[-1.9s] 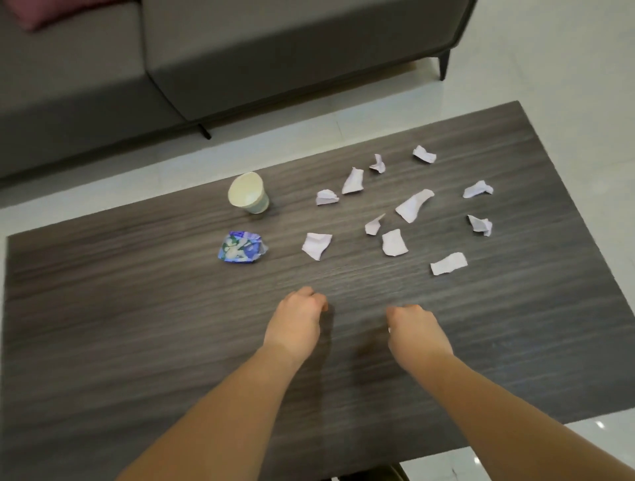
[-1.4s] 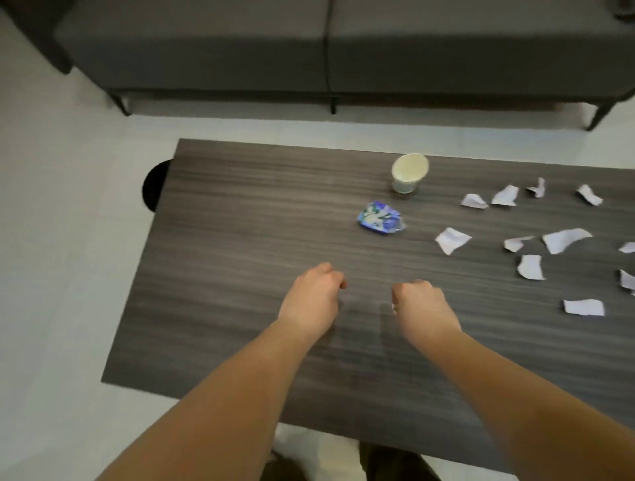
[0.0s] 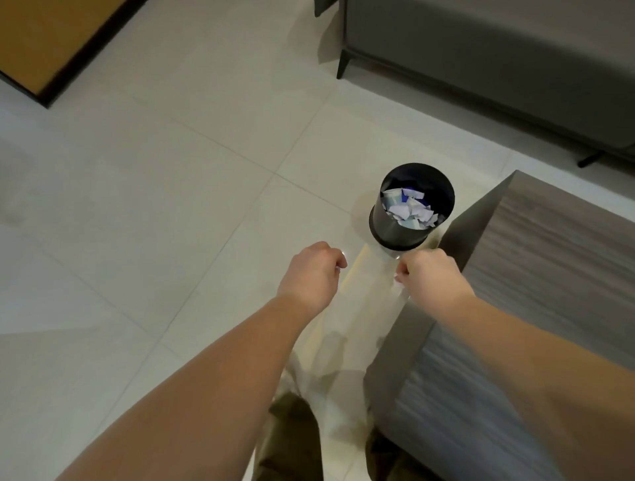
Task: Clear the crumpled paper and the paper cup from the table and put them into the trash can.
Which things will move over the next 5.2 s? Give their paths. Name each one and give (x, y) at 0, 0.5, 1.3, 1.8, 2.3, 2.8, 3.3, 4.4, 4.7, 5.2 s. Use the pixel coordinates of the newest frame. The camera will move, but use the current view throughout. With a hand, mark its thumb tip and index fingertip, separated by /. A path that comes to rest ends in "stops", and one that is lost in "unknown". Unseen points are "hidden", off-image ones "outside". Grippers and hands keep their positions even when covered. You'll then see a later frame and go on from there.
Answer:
small white paper scrap: (343, 257) (366, 204) (395, 138) hidden hidden hidden hidden hidden hidden hidden
small white paper scrap: (398, 287) (339, 220) (420, 163) (445, 164) hidden hidden hidden hidden hidden hidden
left hand: (330, 261)/(341, 261) (289, 184)/(304, 188) (399, 122)/(405, 129) (440, 133)/(444, 136) (475, 131)/(481, 132) (571, 203)/(585, 205) (533, 472)/(553, 474) outside outside outside
right hand: (403, 272)/(405, 279) (341, 215)/(344, 217) (427, 159)/(429, 159) (444, 163)/(449, 163) (490, 167)/(490, 165) (590, 247)/(583, 253) outside outside outside outside

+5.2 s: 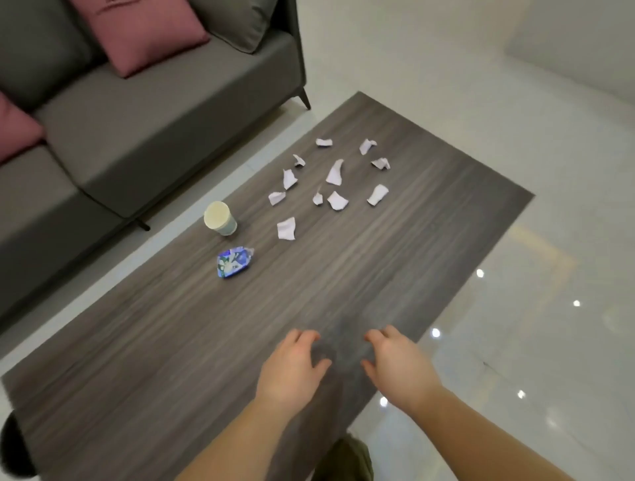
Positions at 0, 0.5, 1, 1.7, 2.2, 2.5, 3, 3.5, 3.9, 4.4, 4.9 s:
crumpled blue wrapper: (234, 261) (234, 261) (234, 261) (259, 274) (212, 358) (157, 464) outside outside outside outside outside
squarish white paper scrap: (287, 229) (287, 229) (287, 229) (284, 264) (234, 333) (186, 432) outside outside outside outside outside
left hand: (330, 354)/(320, 332) (271, 282)/(254, 261) (245, 268)/(234, 240) (240, 284)/(246, 271) (196, 380)/(201, 363) outside/(149, 480) outside outside outside outside outside
right hand: (361, 355)/(364, 337) (300, 283)/(300, 253) (281, 248)/(264, 218) (286, 254)/(282, 255) (236, 317)/(231, 324) (183, 419)/(179, 426) outside outside outside outside outside

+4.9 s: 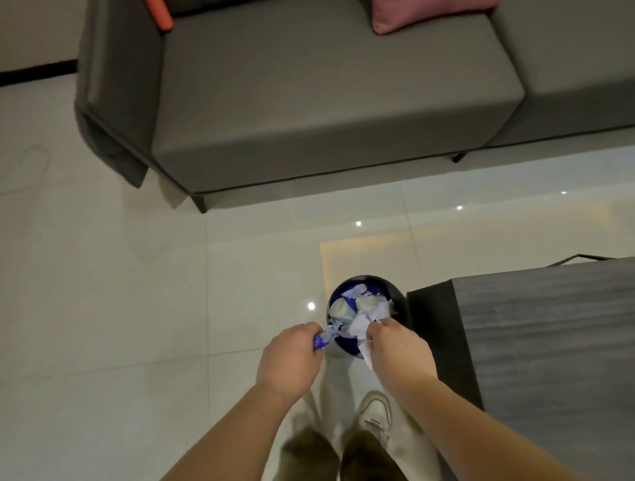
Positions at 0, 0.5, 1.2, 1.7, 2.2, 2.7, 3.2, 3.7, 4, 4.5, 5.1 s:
crumpled blue wrapper: (324, 338) (360, 314) (366, 299) stops
squarish white paper scrap: (366, 352) (383, 306) hidden hidden hidden hidden hidden hidden hidden hidden hidden
left hand: (313, 342)/(314, 350) (368, 289)/(371, 288) (402, 290)/(408, 282) (525, 333)/(540, 313) outside outside outside unknown
right hand: (373, 341)/(368, 335) (391, 300)/(393, 295) (439, 319)/(442, 305) (583, 396)/(578, 377) outside outside unknown

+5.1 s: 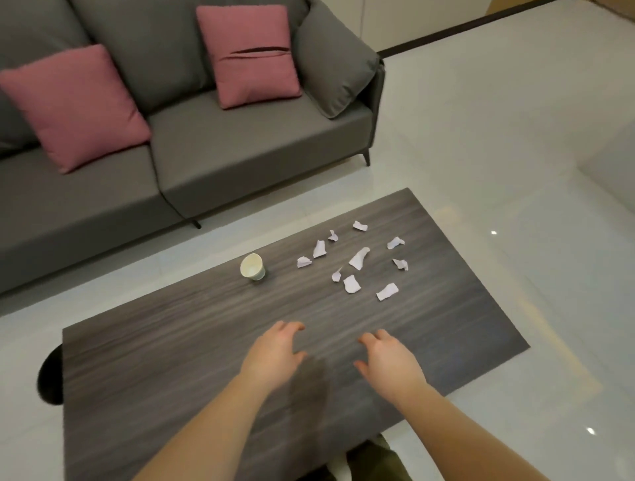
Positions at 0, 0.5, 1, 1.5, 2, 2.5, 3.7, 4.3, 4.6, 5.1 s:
paper cup: (253, 267) (253, 267) (253, 267) (263, 274) (256, 301) (184, 376) outside outside outside outside
left hand: (306, 350)/(303, 324) (265, 295)/(255, 262) (272, 280)/(263, 244) (263, 289)/(268, 272) (256, 313)/(258, 293) (187, 393)/(182, 362) outside outside outside outside
right hand: (355, 356)/(359, 336) (316, 292)/(315, 272) (291, 279)/(284, 252) (308, 278)/(299, 275) (294, 289)/(287, 292) (226, 348)/(216, 355) outside outside outside outside/(6, 379)

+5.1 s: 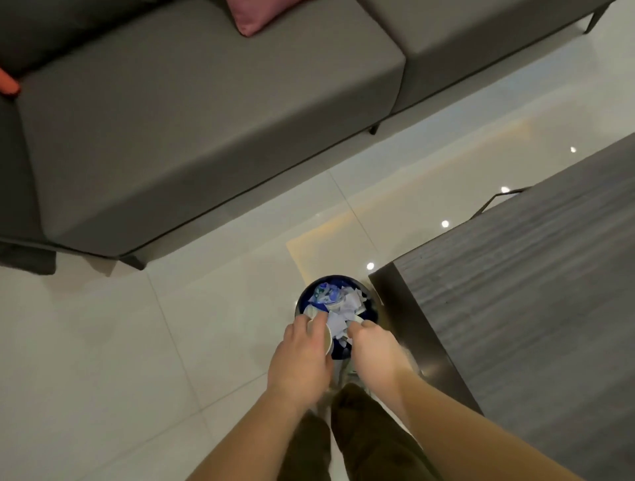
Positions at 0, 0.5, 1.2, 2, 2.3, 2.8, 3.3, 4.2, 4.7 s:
left hand: (331, 349)/(325, 308) (338, 339)/(332, 298) (431, 355)/(456, 304) outside outside outside outside outside outside
right hand: (359, 352)/(351, 334) (360, 336)/(357, 318) (478, 383)/(473, 356) outside outside outside outside outside outside

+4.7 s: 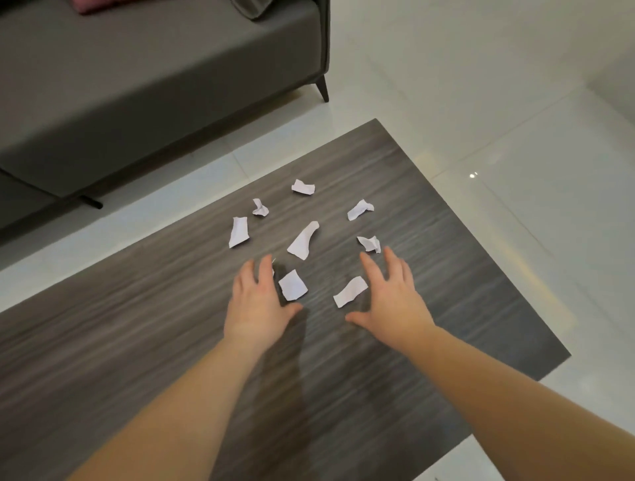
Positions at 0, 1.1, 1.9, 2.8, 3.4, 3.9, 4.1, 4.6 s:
broad white paper scrap: (293, 286) (315, 291) outside outside outside outside outside outside
rectangular white paper strip: (350, 292) (336, 300) (132, 471) outside outside outside outside outside
left hand: (300, 303)/(266, 255) (290, 302)/(300, 300) outside outside outside outside outside outside
right hand: (345, 315)/(365, 251) (348, 298)/(341, 298) (160, 451)/(145, 454) outside outside outside outside outside

